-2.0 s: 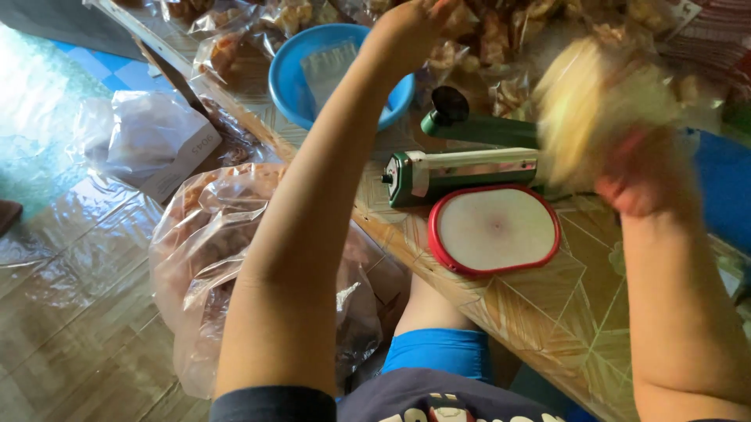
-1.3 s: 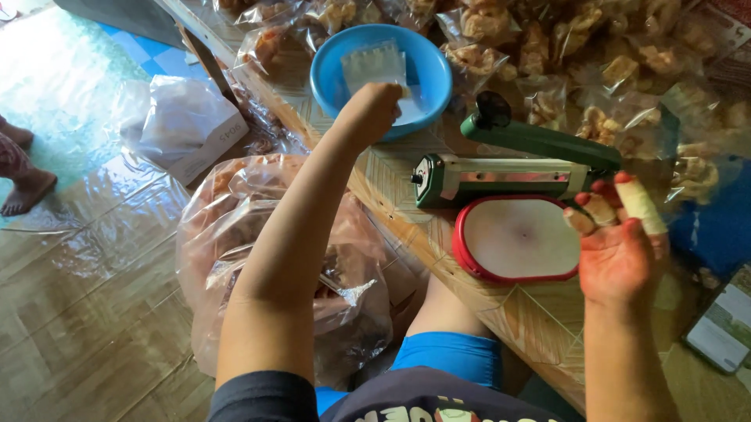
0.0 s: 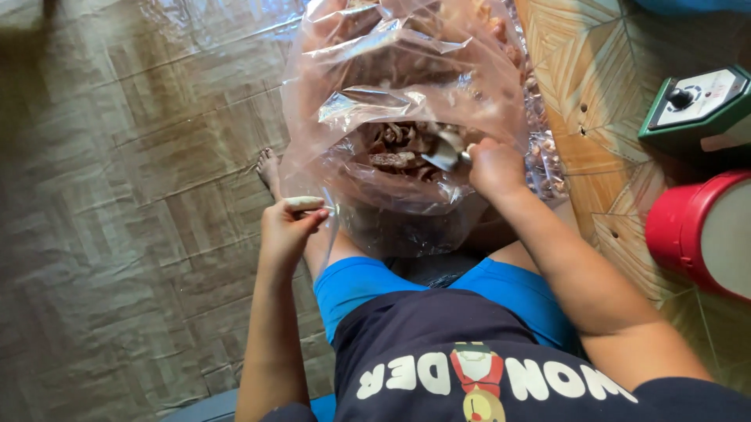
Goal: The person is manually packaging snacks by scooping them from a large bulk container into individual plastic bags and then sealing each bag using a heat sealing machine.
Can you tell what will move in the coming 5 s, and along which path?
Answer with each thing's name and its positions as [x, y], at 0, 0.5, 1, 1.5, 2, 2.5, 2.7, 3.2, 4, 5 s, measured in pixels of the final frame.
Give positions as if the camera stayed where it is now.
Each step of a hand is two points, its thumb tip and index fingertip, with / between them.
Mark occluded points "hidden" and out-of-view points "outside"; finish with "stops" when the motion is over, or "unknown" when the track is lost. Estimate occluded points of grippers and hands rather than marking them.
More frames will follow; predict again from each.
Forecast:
metal scoop: [444, 154] [423, 155] [422, 156] [419, 160] [416, 150] [456, 156] [457, 159] [449, 170] [460, 156] hidden
small clear snack bag: [327, 229] [351, 217] [344, 212] [342, 210] [355, 173] [407, 162] [415, 166] [416, 168] [407, 150] [493, 202]
left hand: [330, 213]/[323, 201] [333, 207]/[341, 193] [344, 207]/[347, 188] [338, 208]/[345, 190] [354, 177]/[357, 139] [402, 152]/[398, 156] [417, 155]/[414, 156] [416, 158]/[412, 158] [392, 129]/[388, 133] [468, 200]/[472, 143]
right hand: [475, 163]/[477, 162] [453, 179]/[455, 171] [458, 178]/[459, 171] [442, 182]/[442, 173] [439, 184]/[438, 164] [490, 202]/[490, 176] [500, 202]/[498, 182] [483, 206]/[487, 194] [507, 188]/[519, 190] [514, 179]/[504, 146]

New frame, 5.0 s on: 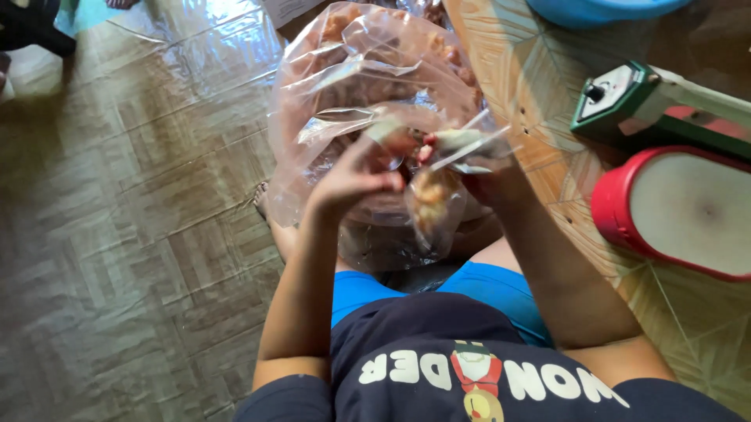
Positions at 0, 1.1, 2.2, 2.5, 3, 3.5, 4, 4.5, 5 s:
small clear snack bag: [437, 188] [296, 170] [357, 163] [414, 166] outside outside outside outside [710, 147]
left hand: [410, 186]/[412, 140] [327, 198]/[279, 159] [367, 199]/[336, 155] [420, 205]/[401, 147] outside outside outside [682, 43]/outside [692, 45]/[725, 9]
right hand: [452, 166]/[440, 139] [385, 181]/[380, 175] [397, 147]/[416, 117] [464, 169]/[518, 94] [742, 223]/outside outside outside outside outside

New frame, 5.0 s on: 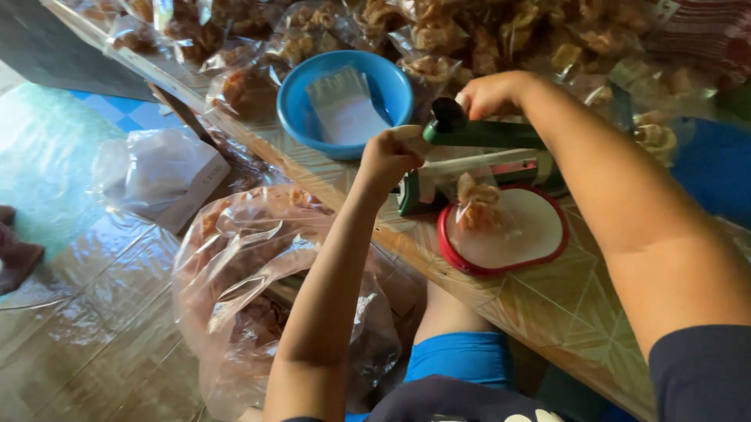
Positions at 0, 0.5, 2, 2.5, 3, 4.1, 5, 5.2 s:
metal scoop: [285, 290] [285, 290] [285, 290] hidden hidden [293, 290] [306, 291] [309, 301]
green heat sealer lever: [495, 134] [496, 157] [515, 144] [511, 140] [511, 140] hidden hidden hidden
small clear snack bag: [476, 202] [512, 214] [504, 200] [536, 232] hidden hidden hidden hidden
small clear snack bag: hidden hidden hidden hidden [349, 109] [234, 409] [258, 392] [257, 395]
left hand: [416, 163]/[420, 139] [455, 154]/[473, 136] [494, 100]/[462, 115] [473, 39]/[482, 55] [384, 151]/[366, 150] [220, 415]/[202, 410] [244, 400]/[244, 381] [251, 401]/[242, 382]
right hand: [476, 124]/[465, 124] [505, 149]/[495, 148] [522, 206]/[504, 173] [582, 237]/[546, 221] [619, 191]/[615, 132] [317, 305]/[321, 294] [332, 285]/[334, 282] [334, 287]/[338, 285]

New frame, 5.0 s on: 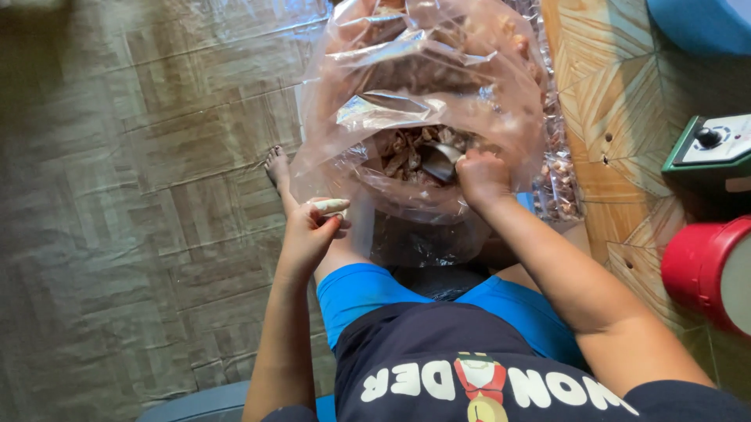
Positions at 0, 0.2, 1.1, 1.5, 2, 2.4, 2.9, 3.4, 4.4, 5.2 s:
metal scoop: [441, 162] [433, 172] [410, 164] [409, 165] [460, 162] [469, 167] [456, 167] [472, 166] [431, 166] [431, 166]
small clear snack bag: [352, 223] [348, 223] [337, 201] [350, 181] [409, 164] [428, 163] [428, 165] [404, 154] outside outside
left hand: [336, 220]/[346, 203] [341, 225]/[341, 202] [330, 217]/[342, 188] [338, 197]/[351, 161] [407, 165]/[403, 151] [426, 166]/[420, 158] [421, 167]/[422, 154] [397, 155]/[388, 153] outside outside
right hand: [464, 174]/[467, 173] [462, 178]/[464, 179] [433, 182]/[438, 178] [432, 191]/[431, 175] [480, 193]/[483, 172] [506, 191]/[518, 189] [482, 188]/[489, 188] [507, 195]/[515, 200] outside outside

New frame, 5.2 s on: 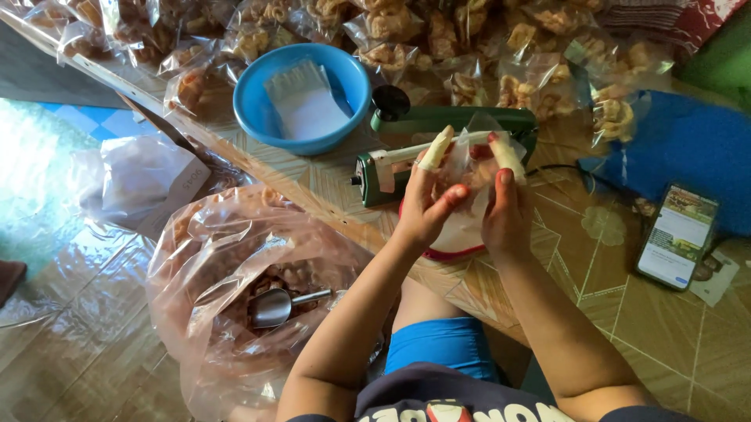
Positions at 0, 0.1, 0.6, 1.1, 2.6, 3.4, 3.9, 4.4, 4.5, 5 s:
green heat sealer lever: [455, 120] [455, 120] [455, 120] [455, 120] [440, 139] [448, 127] [442, 124] [433, 127] stops
small clear snack bag: [472, 173] [472, 177] [476, 185] [418, 199] [451, 194] [450, 189] [445, 185] [460, 249] [499, 156] hidden
left hand: [470, 193]/[447, 135] [463, 180]/[452, 130] [482, 157]/[479, 141] [373, 166]/[359, 136] [400, 137]/[403, 124] [418, 85]/[401, 108] [417, 74]/[402, 107] [363, 31]/[361, 49] [337, 82]/[324, 85] [311, 136]/[315, 123]
right hand: [502, 169]/[477, 182] [497, 168]/[484, 159] [487, 167]/[508, 137] [462, 160]/[459, 136] [444, 126]/[443, 132] [478, 187]/[462, 162] [455, 185]/[445, 156] [499, 255]/[463, 238] [534, 193]/[515, 174] [495, 212]/[478, 163]

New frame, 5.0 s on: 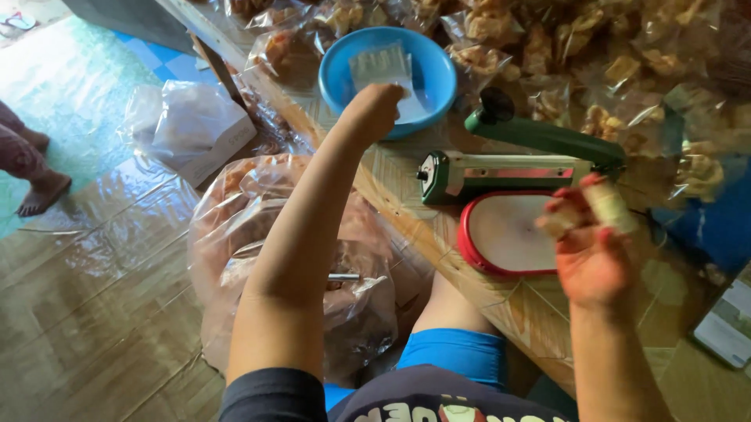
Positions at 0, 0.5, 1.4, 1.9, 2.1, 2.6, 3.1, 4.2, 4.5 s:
metal scoop: [323, 278] [292, 270] [292, 258] [295, 268] [302, 268] [294, 274] [304, 269] [323, 261] [324, 258]
small clear snack bag: [383, 77] [228, 226] [240, 366] [241, 350] [236, 345] [232, 318] [241, 300] [282, 275] [295, 276]
left hand: [395, 115]/[402, 104] [222, 207]/[218, 207] [233, 350]/[231, 343] [236, 357]/[238, 337] [233, 355]/[232, 330] [226, 331]/[227, 311] [235, 311]/[237, 295] [275, 266]/[273, 269] [290, 277]/[283, 260]
right hand: [597, 235]/[584, 183] [344, 284]/[341, 273] [323, 250]/[325, 252] [327, 268]/[327, 267] [335, 268]/[334, 262] [324, 281]/[324, 271] [332, 281]/[326, 269] [348, 282]/[347, 265] [350, 281]/[349, 263]

